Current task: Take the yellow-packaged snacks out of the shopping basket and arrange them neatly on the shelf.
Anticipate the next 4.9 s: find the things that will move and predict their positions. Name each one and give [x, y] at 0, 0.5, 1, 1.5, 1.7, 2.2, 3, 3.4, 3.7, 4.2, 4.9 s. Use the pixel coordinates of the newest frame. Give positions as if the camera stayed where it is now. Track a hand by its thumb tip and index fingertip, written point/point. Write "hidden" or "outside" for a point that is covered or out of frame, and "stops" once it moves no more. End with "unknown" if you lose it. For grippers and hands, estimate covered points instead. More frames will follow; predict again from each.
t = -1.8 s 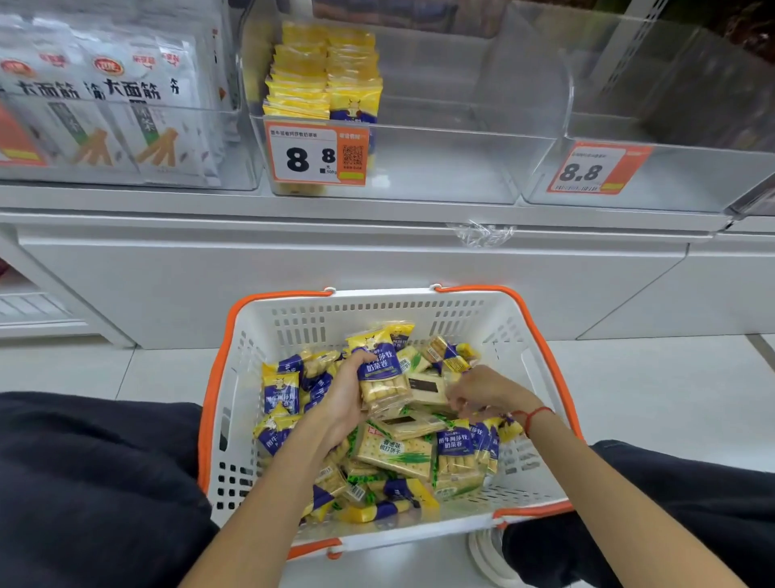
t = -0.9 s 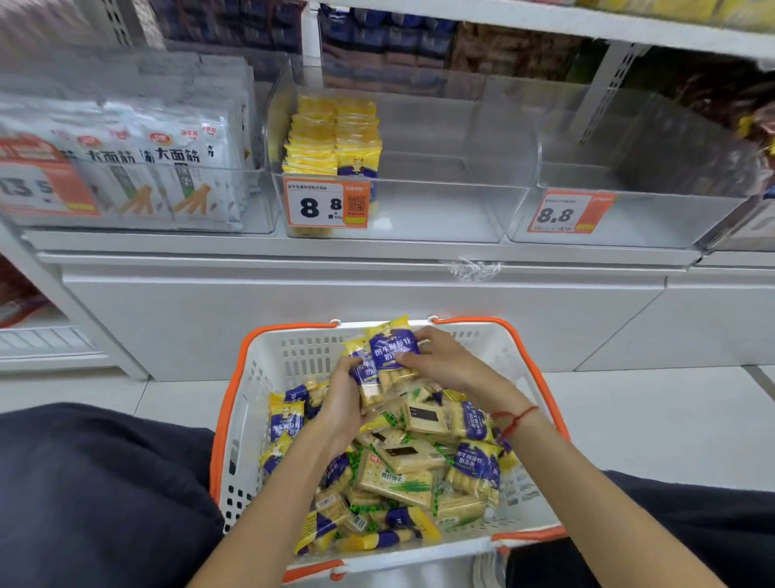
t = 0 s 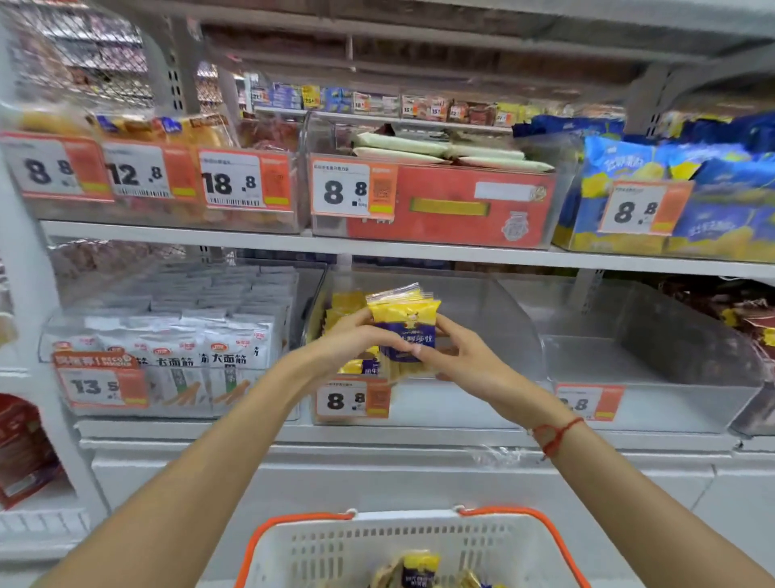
bunch of yellow and blue snack packs: [406, 324] [388, 329] [403, 320] [403, 318] [400, 315] [400, 317] [382, 357] [385, 364] [380, 359] hidden hidden
yellow and blue snack pack: [407, 330] [402, 342] [410, 336] [425, 326] [424, 322] [449, 310] [427, 344] [434, 339] [412, 342] [398, 357] [386, 358]
left hand: [416, 350]/[409, 326] [390, 327]/[394, 301] [398, 338]/[402, 302] [412, 315]/[416, 313] [413, 305]/[393, 300] [408, 307]/[410, 293] [379, 375]/[386, 349] [388, 368]/[382, 348] [379, 352]/[382, 336] [399, 348]/[398, 338] [382, 356]/[384, 352]
right hand: [412, 344]/[404, 319] [406, 344]/[402, 321] [413, 336]/[411, 316] [422, 321]/[411, 326] [422, 317]/[411, 327] [447, 309]/[439, 308] [421, 347]/[421, 335] [432, 339]/[429, 328] [416, 355]/[415, 331] [402, 328]/[400, 349] [397, 349]/[400, 357]

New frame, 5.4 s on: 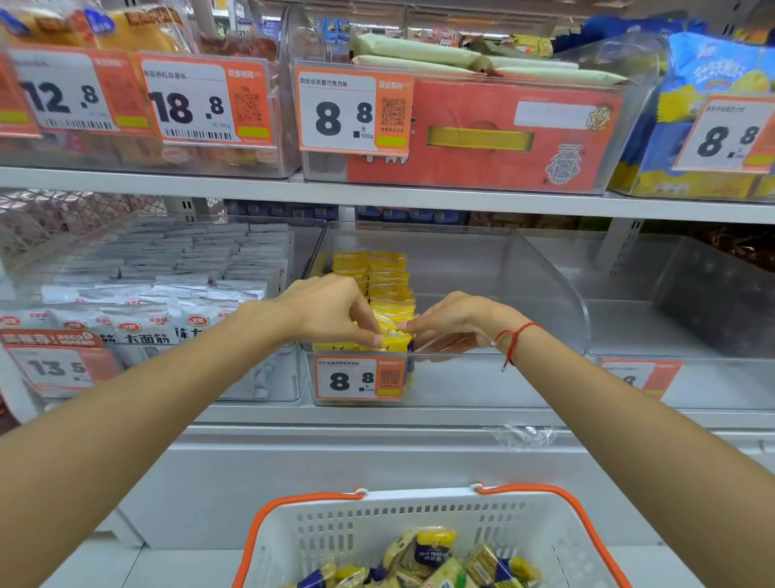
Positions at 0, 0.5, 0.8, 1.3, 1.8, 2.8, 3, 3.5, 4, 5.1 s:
left hand: [386, 338]/[383, 331] [385, 336]/[385, 321] [394, 341]/[389, 329] [380, 319]/[390, 308] [377, 513]/[390, 507] outside outside outside [363, 582]/[364, 572] [310, 569]/[323, 576]
right hand: [396, 326]/[409, 334] [387, 319]/[412, 327] [391, 328]/[411, 340] [416, 314]/[422, 320] [424, 505]/[417, 504] outside outside outside outside outside

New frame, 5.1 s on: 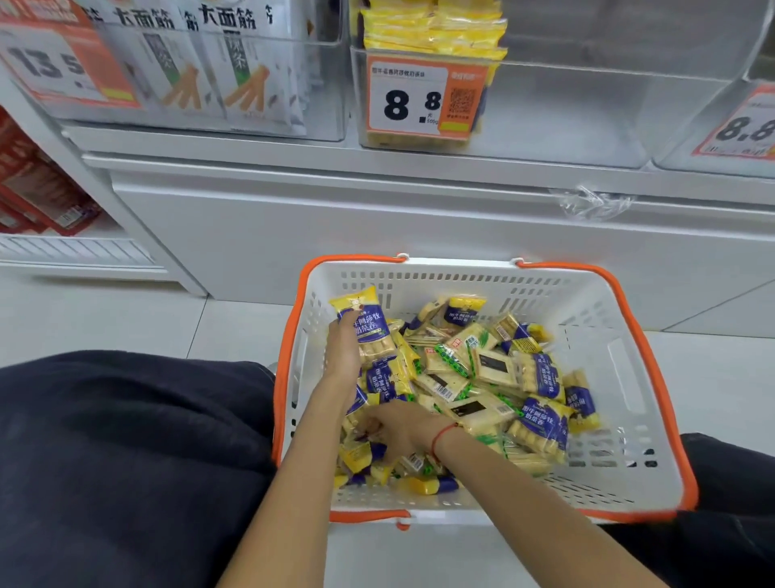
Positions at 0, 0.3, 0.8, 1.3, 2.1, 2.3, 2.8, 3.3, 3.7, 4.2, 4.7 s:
bunch of yellow and blue snack packs: [366, 324] [370, 323] [399, 346] [406, 350] [432, 366] [439, 353] [491, 222] outside outside outside [504, 9]
yellow and blue snack pack: [362, 423] [415, 388] [447, 341] [407, 349] hidden hidden hidden hidden hidden hidden hidden
yellow and blue snack pack: hidden hidden hidden hidden [541, 403] [486, 338] [493, 219] hidden hidden hidden hidden
left hand: [359, 307]/[369, 316] [362, 312]/[363, 317] [390, 330]/[389, 330] [418, 339]/[404, 347] [428, 356]/[435, 362] [433, 343]/[443, 354] [479, 179]/[509, 204] outside outside [512, 11]/outside outside
right hand: [383, 465]/[362, 428] [429, 404]/[423, 391] [455, 365]/[454, 338] [421, 364]/[424, 351] [539, 403]/[565, 399] [494, 338]/[491, 332] [503, 211]/[504, 199] outside outside outside [488, 44]/[493, 29]

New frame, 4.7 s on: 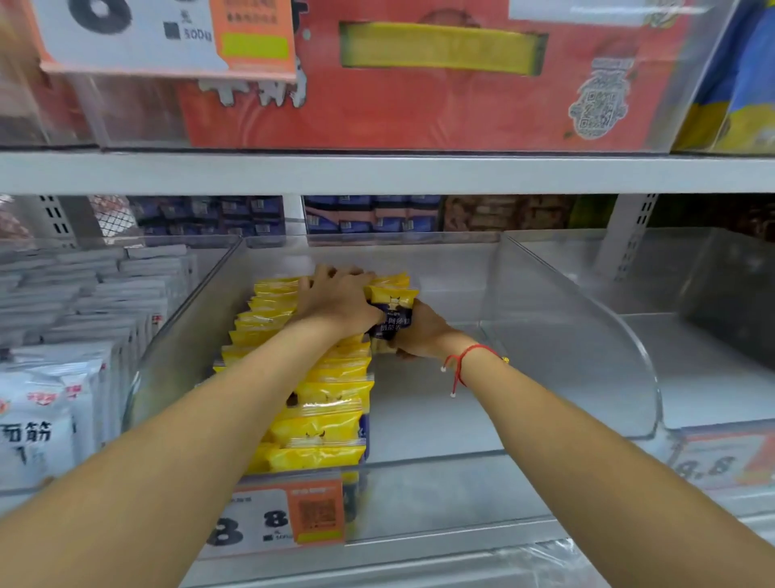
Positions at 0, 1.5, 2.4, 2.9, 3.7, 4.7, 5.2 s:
left hand: [382, 306]/[376, 262] [354, 329]/[381, 319] outside outside outside outside outside
right hand: [383, 340]/[387, 324] [432, 371]/[439, 371] outside outside outside outside outside

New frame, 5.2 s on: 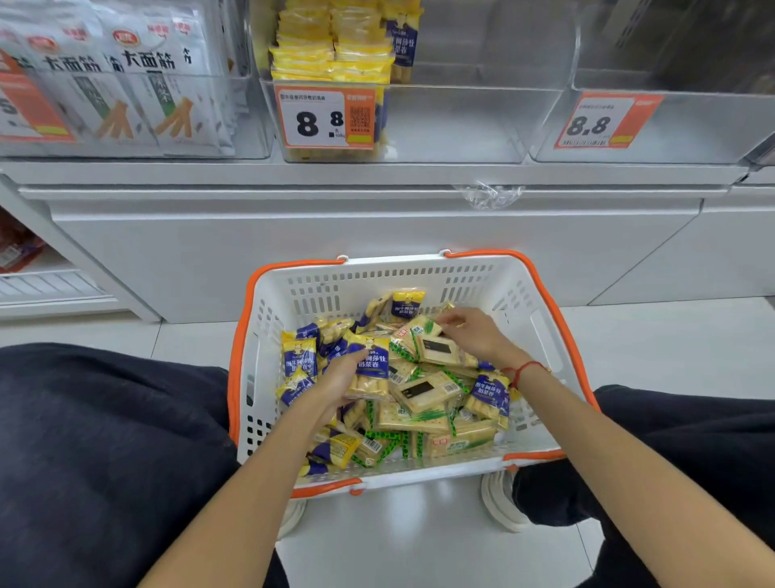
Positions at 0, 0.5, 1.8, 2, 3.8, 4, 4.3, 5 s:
bunch of yellow and blue snack packs: [371, 365] [387, 373] [384, 347] [380, 348] [408, 56] [409, 61] stops
left hand: [367, 350]/[377, 360] [387, 358]/[388, 371] [359, 331]/[390, 340] [387, 335]/[400, 341] [395, 45]/outside [396, 42]/[402, 0] [395, 36]/[400, 13] [391, 8]/[379, 18]
right hand: [446, 324]/[435, 321] [479, 396]/[512, 379] [387, 354]/[388, 344] [385, 353]/[393, 339] unknown

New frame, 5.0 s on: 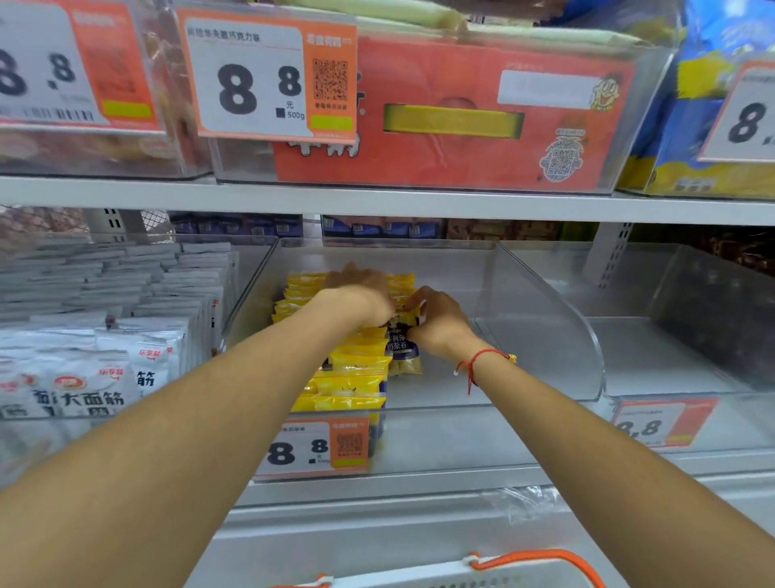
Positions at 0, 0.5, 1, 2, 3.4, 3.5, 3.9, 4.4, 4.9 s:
left hand: [386, 295]/[375, 299] [386, 363]/[405, 356] outside outside outside outside outside outside outside
right hand: [409, 332]/[406, 308] [441, 425]/[446, 432] outside outside outside outside outside outside outside

